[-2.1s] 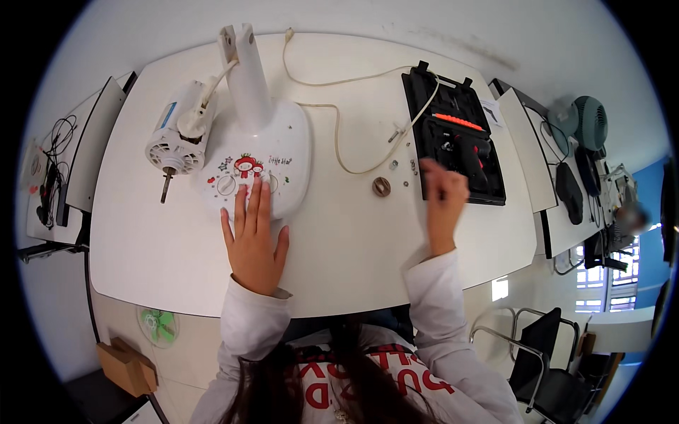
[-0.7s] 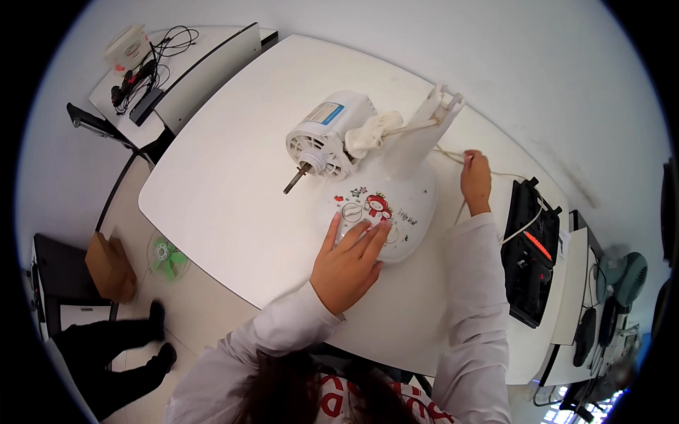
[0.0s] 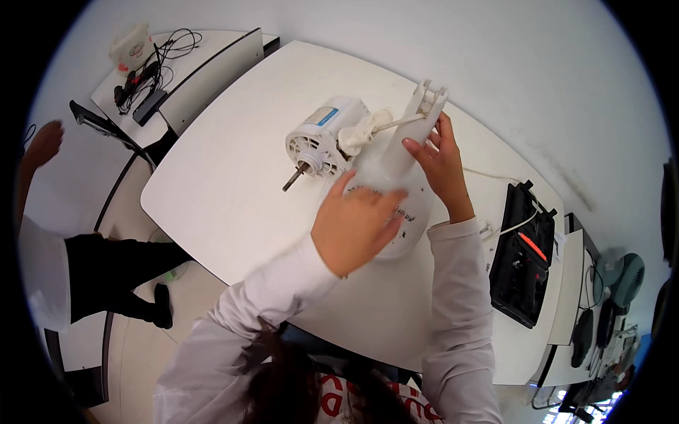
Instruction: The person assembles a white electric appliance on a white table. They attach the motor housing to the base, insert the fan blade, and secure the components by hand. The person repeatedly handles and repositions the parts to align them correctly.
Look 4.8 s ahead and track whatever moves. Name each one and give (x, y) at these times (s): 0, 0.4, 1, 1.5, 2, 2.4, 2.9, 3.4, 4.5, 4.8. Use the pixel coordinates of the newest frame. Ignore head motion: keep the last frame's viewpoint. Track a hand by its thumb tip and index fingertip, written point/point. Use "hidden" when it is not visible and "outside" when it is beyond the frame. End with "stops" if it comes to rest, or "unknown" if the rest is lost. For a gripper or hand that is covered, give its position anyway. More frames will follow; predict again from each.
white fan base with upright neck: (388, 178) (390, 186) (405, 195) (403, 189) (397, 170) (397, 170) (397, 170) (401, 163) (424, 128) (429, 112)
white fan motor housing with shaft: (329, 138) (315, 135) (375, 165) (369, 172) (349, 163) (341, 161) (320, 149) (319, 142) (297, 152) (292, 153)
cream power cord with plug: (515, 227) (515, 227) (515, 227) (515, 227) (520, 224) (518, 224) (527, 221) (533, 214) stops
left hand: (391, 223)/(401, 186) (404, 130)/(397, 126) (405, 90)/(394, 95) (406, 95)/(388, 105) (395, 91)/(373, 106) (406, 103)/(388, 104) (389, 103)/(374, 106) (341, 68)/(335, 81) (315, 106)/(312, 65) (321, 100)/(305, 75)
right hand: (404, 142)/(426, 107) (405, 144)/(426, 111) (404, 143)/(425, 111) (395, 135)/(414, 100) (422, 168)/(418, 147) (419, 163)/(419, 152) (414, 138)/(409, 136) (409, 138)/(392, 148) (420, 125)/(420, 115) (441, 114)/(434, 106)

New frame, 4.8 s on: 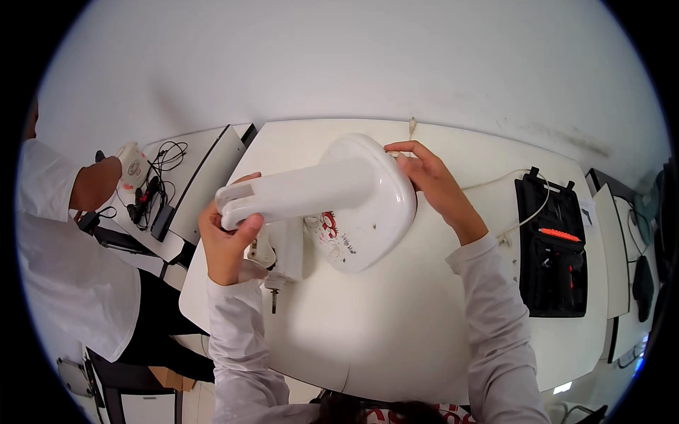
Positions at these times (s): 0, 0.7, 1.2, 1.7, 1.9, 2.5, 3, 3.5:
white fan base with upright neck: (350, 193) (364, 212) (353, 210) (289, 236) (288, 240) (288, 236) (294, 246) (294, 262)
cream power cord with plug: (523, 223) (526, 219) (518, 219) (494, 213) (494, 218) (482, 229) (480, 231) (486, 232)
left hand: (261, 217)/(253, 187) (238, 225)/(234, 179) (186, 197)/(213, 168) (190, 195)/(235, 173) (194, 189)/(241, 169) (196, 182)/(229, 167) (199, 182)/(230, 170) (212, 181)/(262, 165)
right hand: (395, 162)/(388, 154) (408, 173)/(407, 175) (387, 165)/(381, 160) (337, 162)/(322, 154) (333, 162)/(319, 156) (325, 269)/(306, 217) (331, 266)/(332, 240) (321, 236)/(312, 189)

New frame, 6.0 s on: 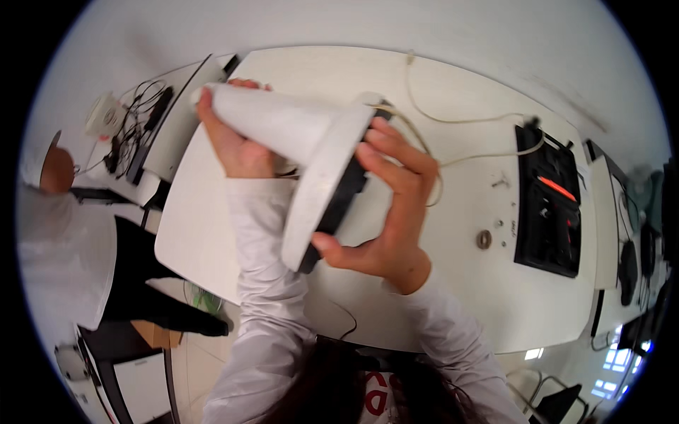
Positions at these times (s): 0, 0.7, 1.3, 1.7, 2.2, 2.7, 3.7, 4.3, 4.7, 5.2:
white fan base with upright neck: (318, 159) (354, 150) (369, 139) (374, 142) (377, 150) (377, 151) (384, 146) (382, 156) (380, 159) (379, 161)
white fan motor housing with shaft: (284, 167) (300, 181) (299, 171) (262, 140) (290, 155) stops
cream power cord with plug: (483, 156) (483, 156) (483, 156) (483, 156) (483, 156) (483, 156) (483, 156) (483, 156) (483, 156) (514, 142)
left hand: (225, 96)/(234, 87) (214, 85)/(234, 81) (306, 67)/(266, 49) (362, 64)/(326, 42) (364, 135)/(341, 89) (374, 219)/(390, 182) (377, 217)/(380, 181) (367, 240)/(373, 182) (366, 247)/(383, 203) (365, 251)/(382, 210)
right hand: (316, 226)/(366, 145) (352, 264)/(380, 211) (418, 211)/(434, 169) (426, 219)/(439, 181) (410, 212)/(401, 197) (407, 212)/(404, 190) (413, 205)/(398, 191) (417, 206)/(407, 200) (447, 192)/(448, 193) (451, 103)/(449, 109)

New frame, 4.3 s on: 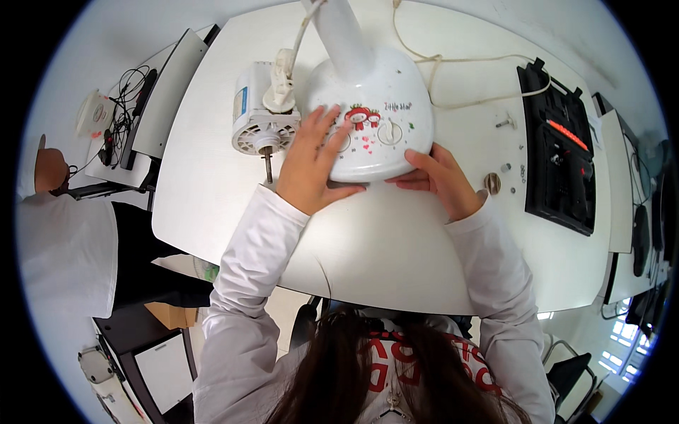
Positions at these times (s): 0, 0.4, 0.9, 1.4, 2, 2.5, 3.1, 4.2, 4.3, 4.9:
white fan base with upright neck: (363, 93) (360, 96) (359, 99) (359, 99) (364, 100) (376, 96) (385, 95) (387, 106) stops
white fan motor housing with shaft: (265, 109) (265, 109) (265, 109) (265, 109) (265, 109) (299, 101) (303, 102) (295, 99) (294, 98) (279, 93)
cream power cord with plug: (488, 101) (488, 101) (517, 85) (503, 63) stops
left hand: (357, 189)/(355, 122) (357, 197)/(369, 146) (356, 202)/(368, 153) (356, 206)/(372, 157) (318, 145)/(311, 92) (267, 98)/(284, 104) (274, 107)/(291, 106) (253, 112)/(285, 104) (253, 112)/(284, 104) (255, 110)/(272, 98)
right hand: (407, 146)/(399, 143) (443, 132)/(445, 135) (444, 43)/(443, 50) (380, 16)/outside (366, 34)/outside (390, 26)/outside (392, 19)/outside (363, 64)/(331, 44) (359, 68)/(329, 50) (369, 65)/(347, 51)

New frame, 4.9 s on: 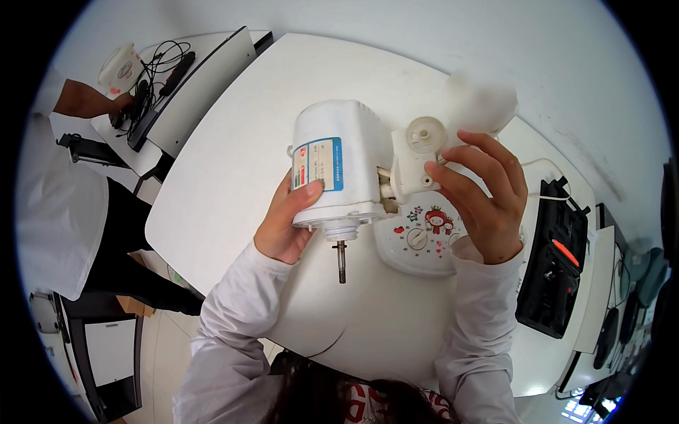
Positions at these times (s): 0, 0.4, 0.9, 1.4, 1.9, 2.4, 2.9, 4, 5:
white fan motor housing with shaft: (339, 164) (330, 162) (347, 171) (344, 169) (351, 188) (319, 158) (305, 160) (336, 152) (312, 147)
left hand: (316, 181)/(326, 161) (321, 184)/(317, 154) (310, 172)/(327, 164) (312, 173)/(308, 148) (309, 166)/(340, 169) (340, 193)/(267, 128) (358, 212)/(255, 124) (317, 176)/(294, 135) (329, 186)/(257, 117)
right hand: (445, 183)/(435, 166) (439, 177)/(440, 165) (436, 177)/(439, 160) (437, 176)/(440, 162) (434, 182)/(437, 160) (439, 180)/(429, 160) (437, 183)/(416, 156) (424, 180)/(416, 160) (423, 182)/(412, 155)

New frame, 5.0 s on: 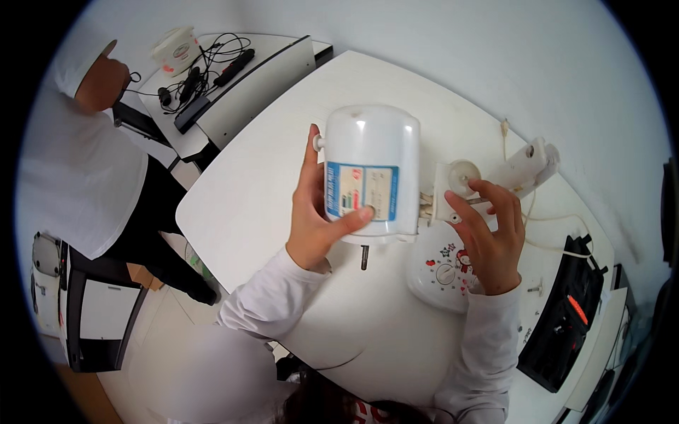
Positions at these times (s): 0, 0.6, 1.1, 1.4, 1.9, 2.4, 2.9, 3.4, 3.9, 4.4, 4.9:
white fan motor housing with shaft: (371, 173) (375, 174) (396, 193) (402, 202) (407, 210) (404, 209) (404, 210) (405, 211) (404, 211) (400, 211) (382, 211)
left hand: (374, 210)/(314, 130) (359, 193)/(334, 147) (337, 175)/(368, 180) (338, 176)/(376, 181) (334, 180)/(378, 189) (329, 178)/(369, 188) (337, 176)/(374, 190) (338, 178)/(374, 190) (335, 177)/(372, 190) (325, 172)/(365, 184) (308, 167)/(350, 181)
right hand: (458, 221)/(455, 195) (457, 221)/(463, 190) (453, 229)/(460, 207) (456, 231)/(464, 213) (462, 214)/(471, 196) (461, 213)/(469, 192) (464, 217)/(466, 199) (464, 209)/(475, 195) (460, 208)/(467, 193) (459, 215)/(470, 195) (449, 218)/(457, 200)

